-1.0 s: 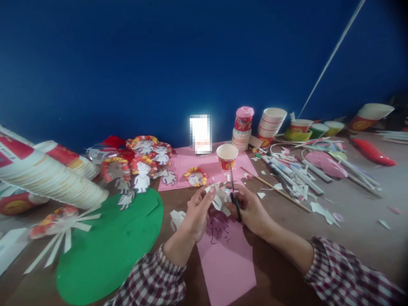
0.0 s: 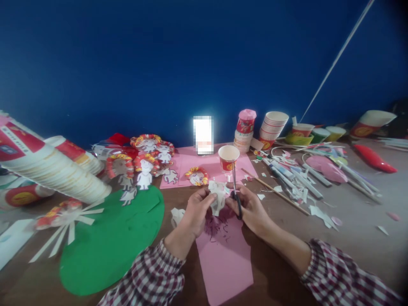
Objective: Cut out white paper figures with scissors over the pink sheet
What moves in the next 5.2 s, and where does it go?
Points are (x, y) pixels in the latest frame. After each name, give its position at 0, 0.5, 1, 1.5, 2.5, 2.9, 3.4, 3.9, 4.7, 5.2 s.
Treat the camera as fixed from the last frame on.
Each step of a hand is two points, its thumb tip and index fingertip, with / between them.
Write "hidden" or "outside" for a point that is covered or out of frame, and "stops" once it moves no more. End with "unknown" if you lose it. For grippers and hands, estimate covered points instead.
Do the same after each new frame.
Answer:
black-handled scissors: (235, 192) (231, 195) (228, 194) (227, 199) (229, 207) (231, 210) (231, 216) stops
white paper figure cutout: (218, 196) (208, 190) (204, 187) (209, 193) (215, 192) (217, 193) (219, 196) (220, 198) stops
left hand: (218, 194)/(219, 193) (210, 189)/(208, 185) (206, 186)/(203, 185) (214, 190)/(210, 188) (212, 189)/(210, 187) (215, 191)/(214, 189) (212, 189)/(214, 193) (214, 191)/(215, 194) stops
right hand: (226, 202)/(227, 188) (223, 203)/(227, 193) (223, 206)/(223, 194) (222, 209)/(219, 202) (219, 214)/(219, 209) (219, 215)/(217, 208) (218, 215)/(221, 214) (217, 217)/(214, 209) stops

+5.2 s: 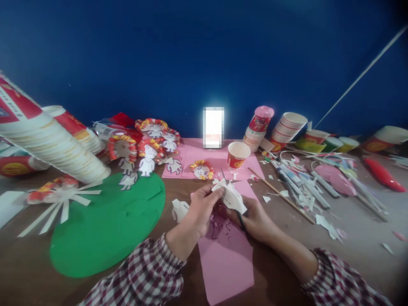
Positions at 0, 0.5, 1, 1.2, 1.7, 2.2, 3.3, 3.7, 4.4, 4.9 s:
right hand: (224, 213)/(221, 203) (225, 213)/(220, 204) (224, 212)/(220, 203) (224, 213)/(220, 203) (224, 213)/(220, 205) (224, 212)/(221, 206) (226, 213)/(222, 207) (227, 212)/(220, 202) (233, 214)/(226, 211) (233, 214)/(231, 212)

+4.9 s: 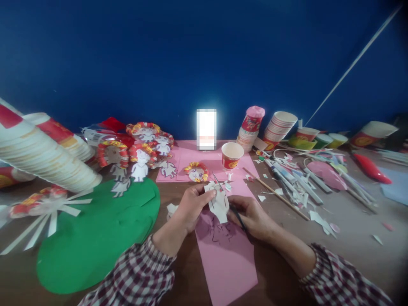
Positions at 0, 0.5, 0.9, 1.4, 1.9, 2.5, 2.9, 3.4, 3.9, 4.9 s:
black-handled scissors: (233, 210) (233, 209) (233, 209) (231, 208) (229, 205) stops
left hand: (217, 191)/(218, 194) (217, 191)/(219, 193) (217, 190)/(219, 192) (217, 191)/(217, 192) (216, 190)/(216, 194) (217, 191)/(215, 193) (216, 189)/(218, 193) (207, 181)/(219, 190) (205, 180)/(220, 189) (222, 194)/(221, 194)

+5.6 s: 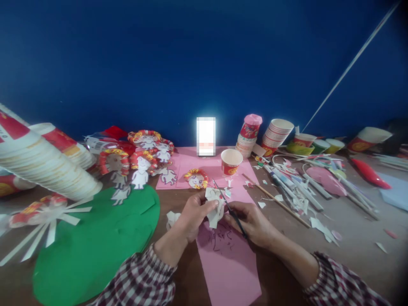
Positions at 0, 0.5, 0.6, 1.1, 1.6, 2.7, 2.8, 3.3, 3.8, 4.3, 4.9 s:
white paper figure cutout: (215, 207) (213, 206) (212, 205) (210, 203) (210, 204) (207, 204) (207, 204) (207, 205) (206, 206) (211, 193) (211, 190)
left hand: (220, 202)/(221, 201) (219, 200)/(219, 200) (219, 199)/(218, 200) (218, 198)/(216, 201) (220, 199)/(218, 202) (215, 202)/(214, 202) (215, 202)/(215, 202) (215, 205)/(216, 204) (215, 207)/(214, 207) (214, 196)/(213, 207) (213, 199)/(213, 198)
right hand: (223, 221)/(225, 222) (224, 220)/(228, 223) (224, 219)/(226, 222) (224, 221)/(227, 222) (224, 221)/(227, 221) (227, 222)/(226, 224) (227, 222)/(226, 224) (226, 226)/(226, 226) (227, 226)/(225, 225) (227, 215)/(225, 214) (228, 212)/(226, 210)

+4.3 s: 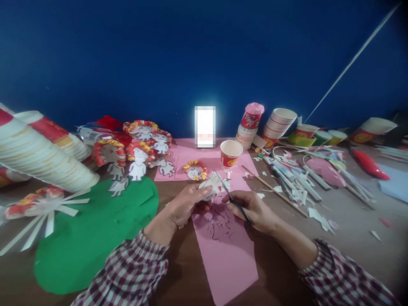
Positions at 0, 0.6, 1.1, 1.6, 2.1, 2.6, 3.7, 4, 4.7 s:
black-handled scissors: (230, 197) (232, 194) (231, 194) (232, 193) (232, 192) (239, 187) (250, 184) (243, 189) (240, 195)
white paper figure cutout: (210, 184) (209, 181) (209, 181) (211, 182) (212, 181) (219, 174) (230, 165) (222, 173) hidden
left hand: (213, 187)/(212, 198) (212, 190)/(212, 190) (213, 190)/(211, 189) (207, 181)/(210, 187) (214, 190)/(212, 191) (193, 172)/(199, 176) (149, 160)/(158, 161) (146, 180)/(161, 180) unknown
right hand: (226, 206)/(224, 205) (227, 203)/(225, 201) (227, 204)/(224, 201) (227, 202)/(225, 200) (227, 203)/(225, 202) (234, 196)/(230, 192) (244, 188)/(238, 184) (239, 195)/(232, 191) (236, 203)/(229, 196)

